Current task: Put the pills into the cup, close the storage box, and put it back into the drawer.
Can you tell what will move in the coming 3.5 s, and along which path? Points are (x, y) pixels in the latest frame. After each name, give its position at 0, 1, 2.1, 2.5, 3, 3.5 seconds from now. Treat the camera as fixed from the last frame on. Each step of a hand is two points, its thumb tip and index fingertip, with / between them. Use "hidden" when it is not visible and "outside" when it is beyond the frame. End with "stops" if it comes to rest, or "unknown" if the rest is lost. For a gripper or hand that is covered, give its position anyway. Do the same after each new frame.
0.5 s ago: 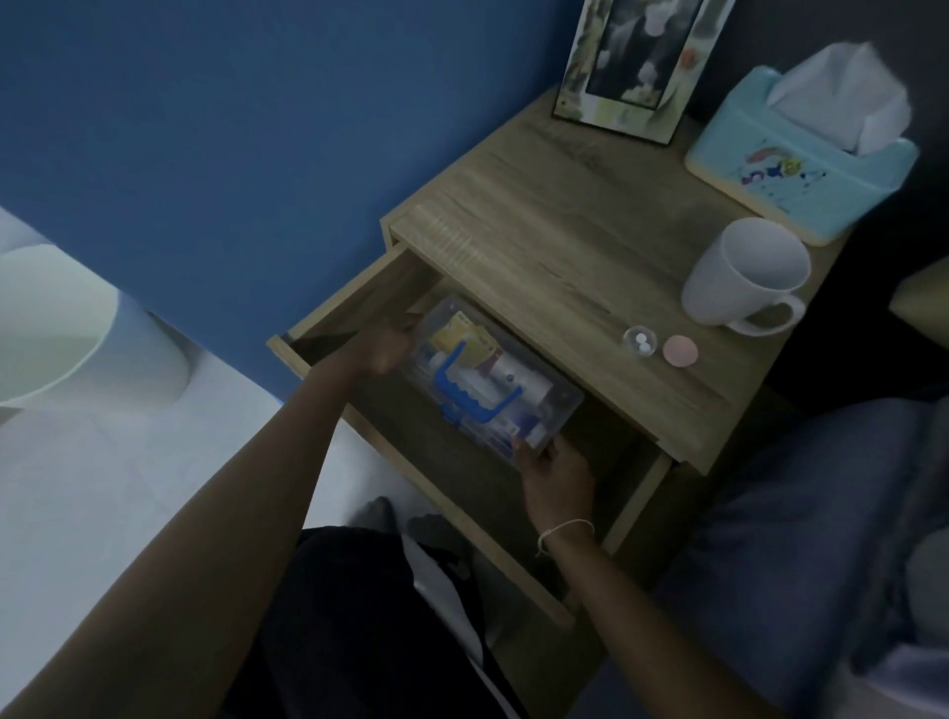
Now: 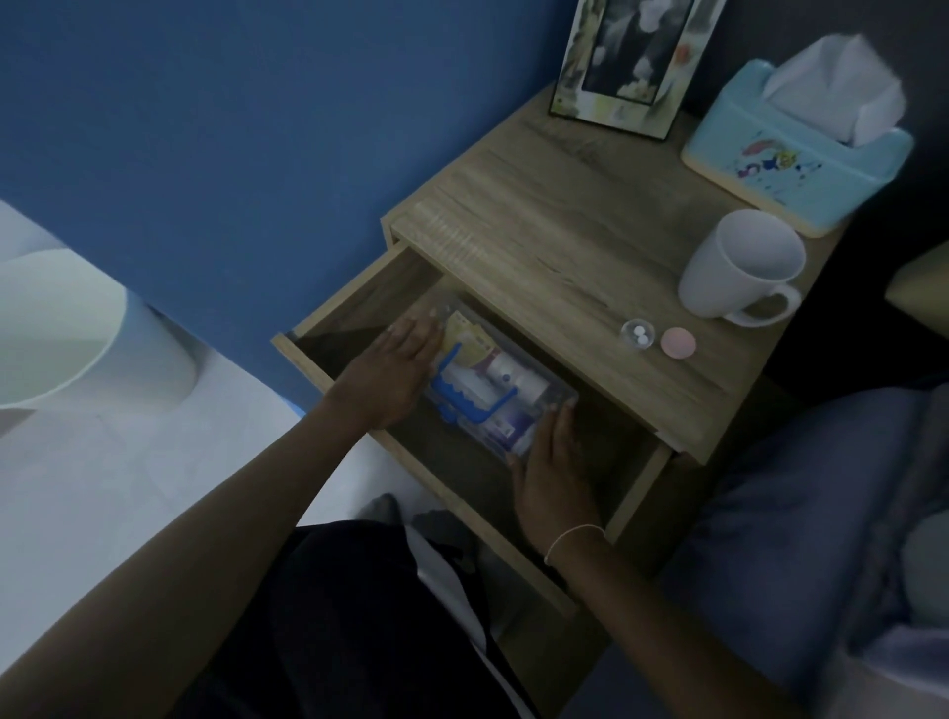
wooden drawer: (427, 477) (434, 485) (488, 394) (496, 368) (495, 362) (494, 358)
left hand: (432, 372)/(441, 319) (390, 405)/(333, 374) (461, 369)/(438, 309) (485, 360)/(455, 291) (498, 377)/(467, 308) (490, 377)/(470, 307)
right hand: (511, 456)/(547, 403) (542, 372)/(543, 323) stops

